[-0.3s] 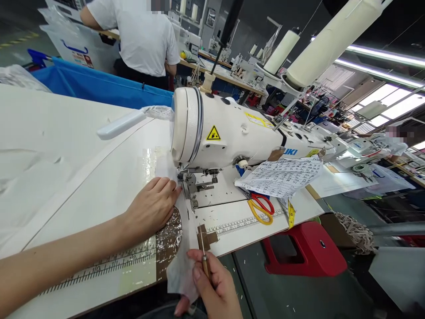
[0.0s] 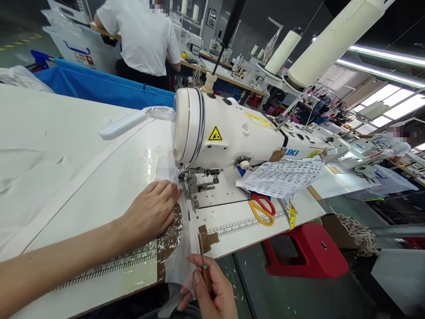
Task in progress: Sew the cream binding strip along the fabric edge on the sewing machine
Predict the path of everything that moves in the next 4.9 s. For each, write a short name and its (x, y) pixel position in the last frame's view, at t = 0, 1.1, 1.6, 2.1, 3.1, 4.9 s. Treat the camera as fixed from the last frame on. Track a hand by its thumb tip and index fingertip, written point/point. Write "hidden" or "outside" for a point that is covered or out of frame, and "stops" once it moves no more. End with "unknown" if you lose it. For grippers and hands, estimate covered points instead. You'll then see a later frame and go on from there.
wooden-handled awl: (205, 267) (194, 260) (196, 256) (192, 234) (187, 203) hidden
sheer white fabric piece: (183, 236) (179, 230) (183, 223) (167, 222) (174, 198) (185, 232)
left hand: (175, 203)/(182, 191) (177, 206)/(184, 195) (176, 201)/(183, 191) (173, 184)/(176, 189) (178, 185)/(177, 187) (167, 202)/(183, 194)
right hand: (197, 269)/(186, 260) (188, 261)/(177, 257) (189, 261)/(177, 252) unknown

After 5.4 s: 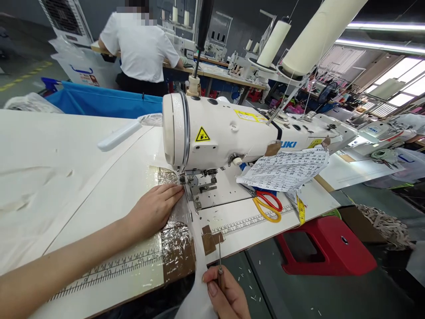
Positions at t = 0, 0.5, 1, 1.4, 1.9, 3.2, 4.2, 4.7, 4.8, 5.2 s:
wooden-handled awl: hidden (214, 270) (203, 255) (198, 241) (193, 224) (192, 206) (189, 202) stops
sheer white fabric piece: (197, 250) (193, 253) (187, 251) (186, 246) (181, 237) (174, 215) stops
left hand: (171, 201)/(186, 193) (173, 196)/(184, 191) (172, 194)/(185, 192) (175, 198)/(185, 197) (174, 197)/(185, 194) (180, 185)/(177, 189) stops

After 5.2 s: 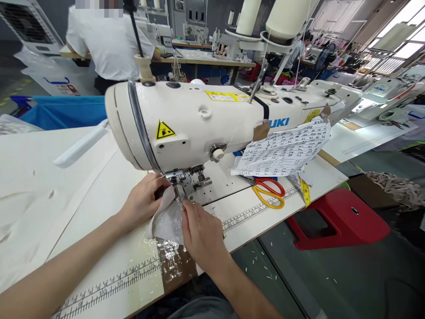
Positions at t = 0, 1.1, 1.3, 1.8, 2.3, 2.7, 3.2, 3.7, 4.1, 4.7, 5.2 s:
wooden-handled awl: (182, 206) (202, 270) (203, 263) (202, 271) (201, 267) (198, 261) (190, 238) (187, 227) (203, 231) (221, 223) (221, 223)
sheer white fabric piece: (168, 220) (180, 247) (181, 250) (182, 253) (185, 249) (185, 240) (179, 229) (170, 228) (178, 227) (168, 202) (162, 192)
left hand: (172, 190)/(170, 190) (169, 203)/(178, 197) (172, 209)/(179, 197) (172, 212)/(179, 196) (172, 217)/(181, 198) (174, 223)/(183, 202) (171, 214)/(180, 196) (162, 200)/(175, 191) (175, 214)/(181, 199) (176, 218)/(183, 203) (176, 221)/(184, 204)
right hand: (185, 213)/(182, 203) (208, 277)/(197, 265) (215, 273)/(199, 257) (214, 283)/(195, 262) (215, 276)/(204, 286) (210, 271)/(205, 283) (200, 249)/(193, 257) (186, 239)/(181, 242) (198, 239)/(196, 246) (214, 226)/(211, 232) (214, 227)/(211, 233)

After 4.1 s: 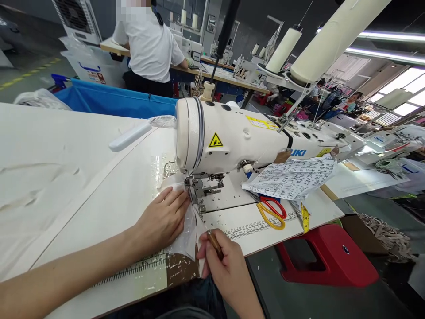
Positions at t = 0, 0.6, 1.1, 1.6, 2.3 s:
wooden-handled awl: (210, 235) (226, 231) (226, 231) (227, 233) (193, 230)
sheer white fabric piece: (185, 226) (180, 201) (176, 190) (174, 185) (171, 175)
right hand: (204, 241)/(201, 247) (220, 232)/(214, 238) (220, 233)/(215, 239) (220, 234)/(213, 236) (190, 228)/(183, 217)

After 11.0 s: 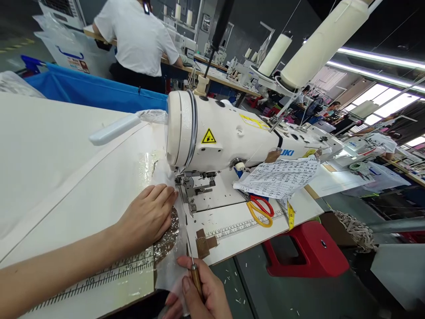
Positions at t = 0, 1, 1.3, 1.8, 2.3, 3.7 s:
wooden-handled awl: hidden (190, 256) (189, 250) (198, 234) (197, 251) (182, 208)
sheer white fabric piece: (178, 239) (172, 233) (175, 227) (179, 215) (178, 217) (168, 197)
left hand: (172, 208)/(179, 195) (175, 211)/(181, 196) (175, 209)/(181, 195) (176, 196)/(177, 197) (171, 186)/(173, 190) (175, 183)/(170, 189)

